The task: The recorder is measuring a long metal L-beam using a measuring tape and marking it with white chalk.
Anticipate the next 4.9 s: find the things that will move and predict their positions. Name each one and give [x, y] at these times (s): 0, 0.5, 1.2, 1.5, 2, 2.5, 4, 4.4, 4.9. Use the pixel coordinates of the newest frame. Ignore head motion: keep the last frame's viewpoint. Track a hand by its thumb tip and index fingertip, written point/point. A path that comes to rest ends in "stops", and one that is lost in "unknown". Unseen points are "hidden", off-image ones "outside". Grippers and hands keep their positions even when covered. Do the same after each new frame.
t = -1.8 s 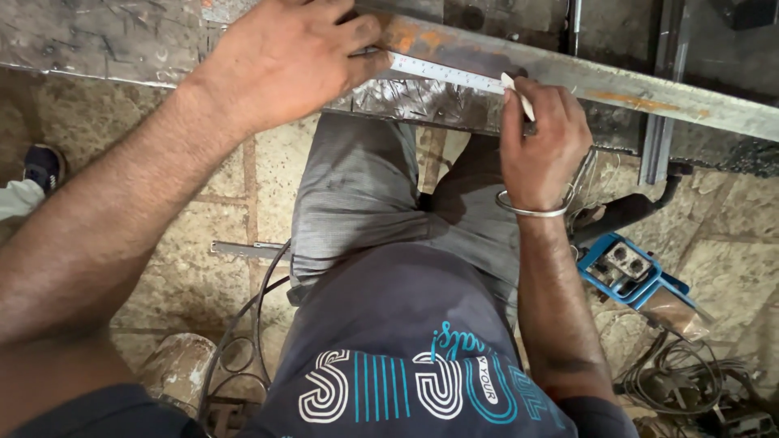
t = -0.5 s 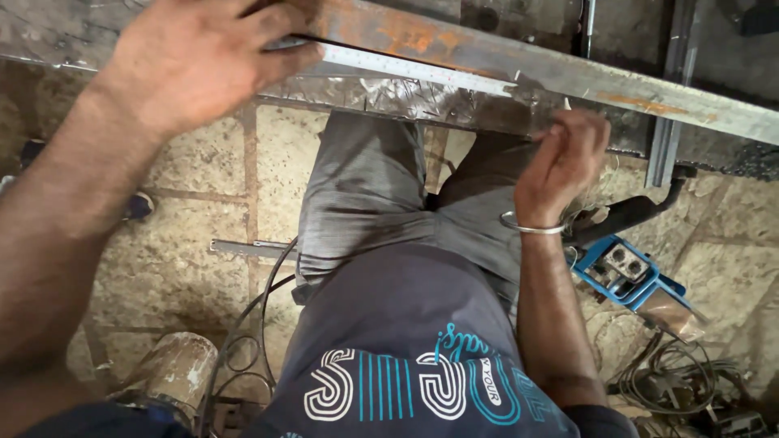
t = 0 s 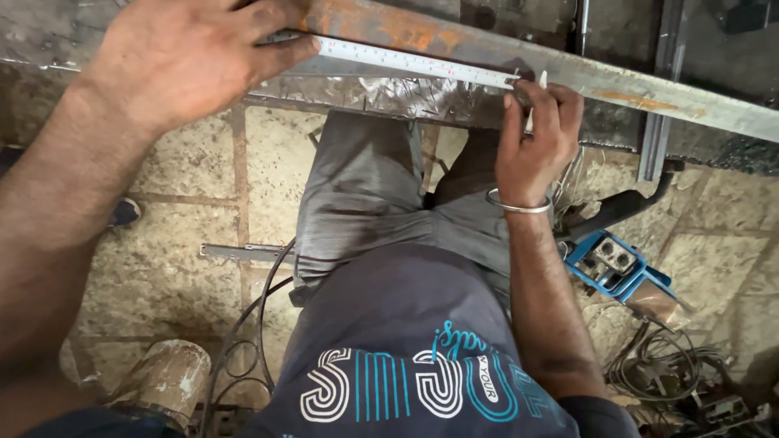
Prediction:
measuring tape: [396, 61] [396, 65] [393, 59] [389, 54] [372, 55] [369, 51] [349, 60] [351, 55] [346, 51]
white chalk stick: [536, 102] [533, 104] [536, 102] [551, 81] [468, 76] [458, 70] [504, 101] [510, 100] [504, 86]
left hand: [263, 51]/[300, 37] [232, 46]/[291, 33] [254, 48]/[303, 29] [263, 46]/[303, 27] [262, 51]/[303, 30] [263, 51]/[305, 26] [165, 50]/[231, 35] [177, 32]/[227, 20] [199, 48]/[248, 15]
right hand: [511, 96]/[522, 88] [509, 97]/[520, 92] [512, 95]/[523, 87] [535, 95]/[535, 78] [459, 70]/[465, 57] [450, 68]/[459, 60] [479, 94]/[489, 79] [483, 91]/[498, 75] [482, 88]/[487, 75]

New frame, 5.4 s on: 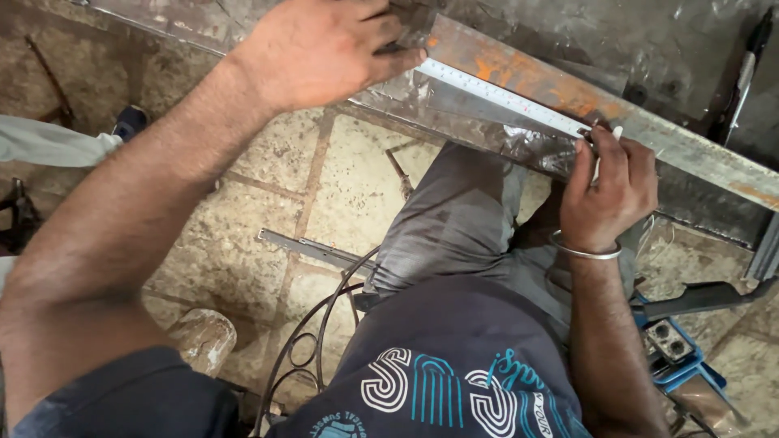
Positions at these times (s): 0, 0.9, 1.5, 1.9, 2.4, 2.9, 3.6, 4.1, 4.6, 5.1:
measuring tape: [484, 90] [485, 89] [463, 87] [466, 88] [468, 88] [470, 88] [474, 91] [461, 149] [515, 142] [487, 100]
white chalk stick: [606, 150] [608, 149] [592, 131] [581, 118] [549, 105] [547, 104] [570, 93] [629, 155] [468, 176] hidden
left hand: [372, 66]/[412, 47] [371, 62]/[399, 46] [373, 66]/[406, 55] [374, 65]/[402, 53] [375, 68]/[411, 52] [377, 69]/[413, 50] [372, 69]/[409, 51] [350, 148]/[381, 132] [480, 215]/[477, 200] [288, 46]/[290, 17]
right hand: [584, 143]/[596, 138] [624, 153]/[620, 122] [560, 107]/[552, 87] [573, 122]/[578, 117] [548, 106]/[548, 99] [549, 100]/[547, 101] [570, 95]/[570, 93] [611, 179]/[621, 155] [472, 205]/[472, 184] [517, 146]/[534, 151]

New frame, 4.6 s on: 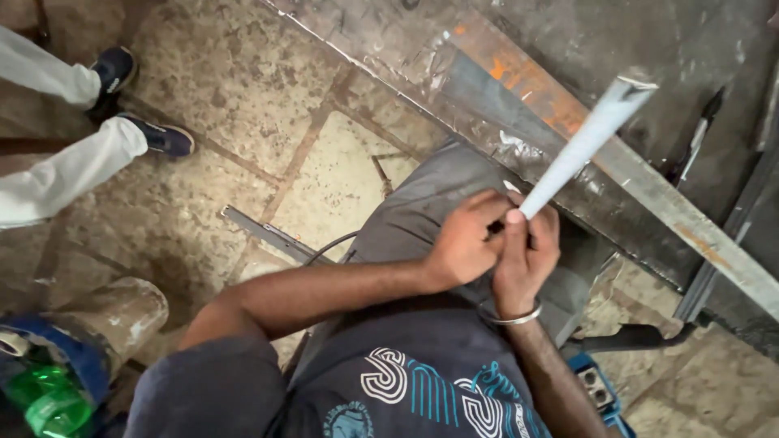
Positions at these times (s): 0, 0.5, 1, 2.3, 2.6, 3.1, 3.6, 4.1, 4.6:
measuring tape: [562, 168] [542, 126] [540, 97] [561, 118] [548, 102] [549, 99] [559, 106] [555, 103] [544, 99]
left hand: [510, 228]/[509, 214] [396, 19]/outside [453, 7]/outside [506, 55]/[502, 39] [459, 2]/outside [457, 4]/outside [511, 53]/[511, 6] [493, 58]/[491, 12] [463, 178]/[468, 149]
right hand: [510, 215]/[512, 196] [561, 173]/[570, 182] [560, 143]/[581, 152] [583, 160]/[601, 172] [584, 158]/[602, 168] [583, 157]/[603, 167] [588, 156]/[605, 167] [590, 157]/[606, 167] [582, 149]/[600, 156]

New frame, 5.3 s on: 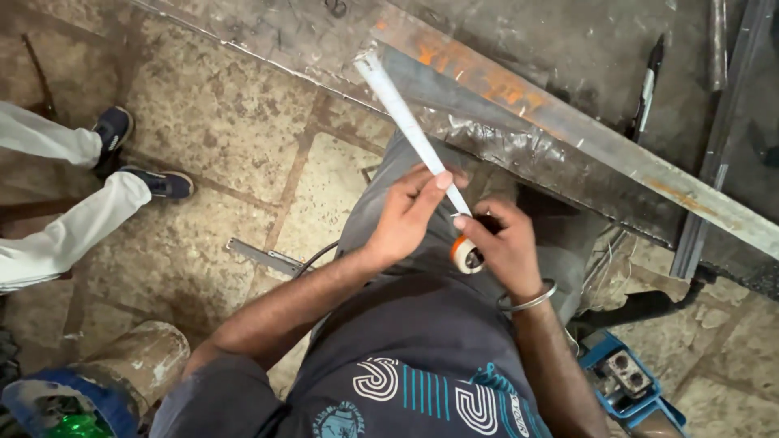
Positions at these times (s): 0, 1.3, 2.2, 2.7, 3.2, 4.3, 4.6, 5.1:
measuring tape: [436, 170] hidden [384, 21] [378, 24] stops
white chalk stick: hidden [496, 88] [598, 116] [577, 108] [623, 184] [641, 218] [663, 202] [655, 192]
left hand: [442, 178]/[460, 180] [409, 26]/[398, 3] [415, 22]/[404, 8] [406, 22]/[404, 10] [401, 24]/[397, 11] [410, 11]/[402, 8] [415, 9]/[397, 17] [410, 7]/[396, 15]
right hand: [460, 222]/[472, 219] [487, 83]/[499, 89] [590, 122]/[595, 114] [577, 111]/[577, 107] [622, 175]/[626, 177] [634, 217]/[647, 216] [659, 201]/[667, 200] [653, 193]/[656, 192]

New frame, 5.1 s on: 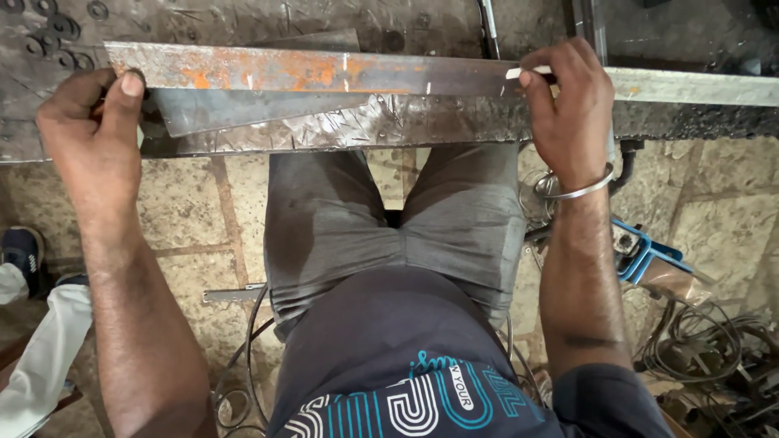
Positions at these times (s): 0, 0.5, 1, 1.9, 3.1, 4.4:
measuring tape: [117, 119] [132, 137] [127, 130] [97, 122] [118, 136] [105, 125]
white chalk stick: [529, 72] [628, 114] [573, 129] [603, 154] [654, 114] hidden
left hand: [134, 74]/[135, 88] [135, 85]/[129, 87] [126, 74]/[126, 74] [99, 75]/[106, 79] [115, 90]/[117, 98] [107, 67]/[100, 67]
right hand: [528, 74]/[531, 72] [638, 102]/[643, 107] [574, 122]/[575, 120] [601, 147]/[605, 145] [654, 128]/[662, 115] [674, 99]/[676, 99]

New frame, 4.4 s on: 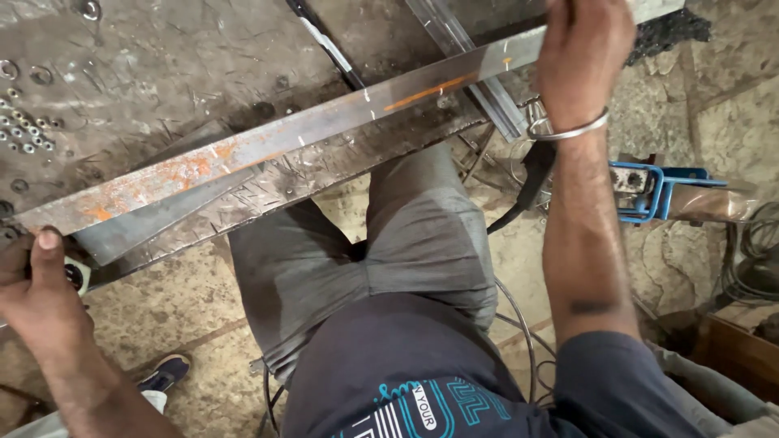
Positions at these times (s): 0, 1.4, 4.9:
measuring tape: [71, 275] [54, 289] outside
white chalk stick: hidden [575, 74] [545, 80]
left hand: [48, 234]/[50, 233] [31, 257]/[46, 275] outside
right hand: [555, 8]/[556, 7] [574, 70]/[573, 70] [565, 84]/[571, 53]

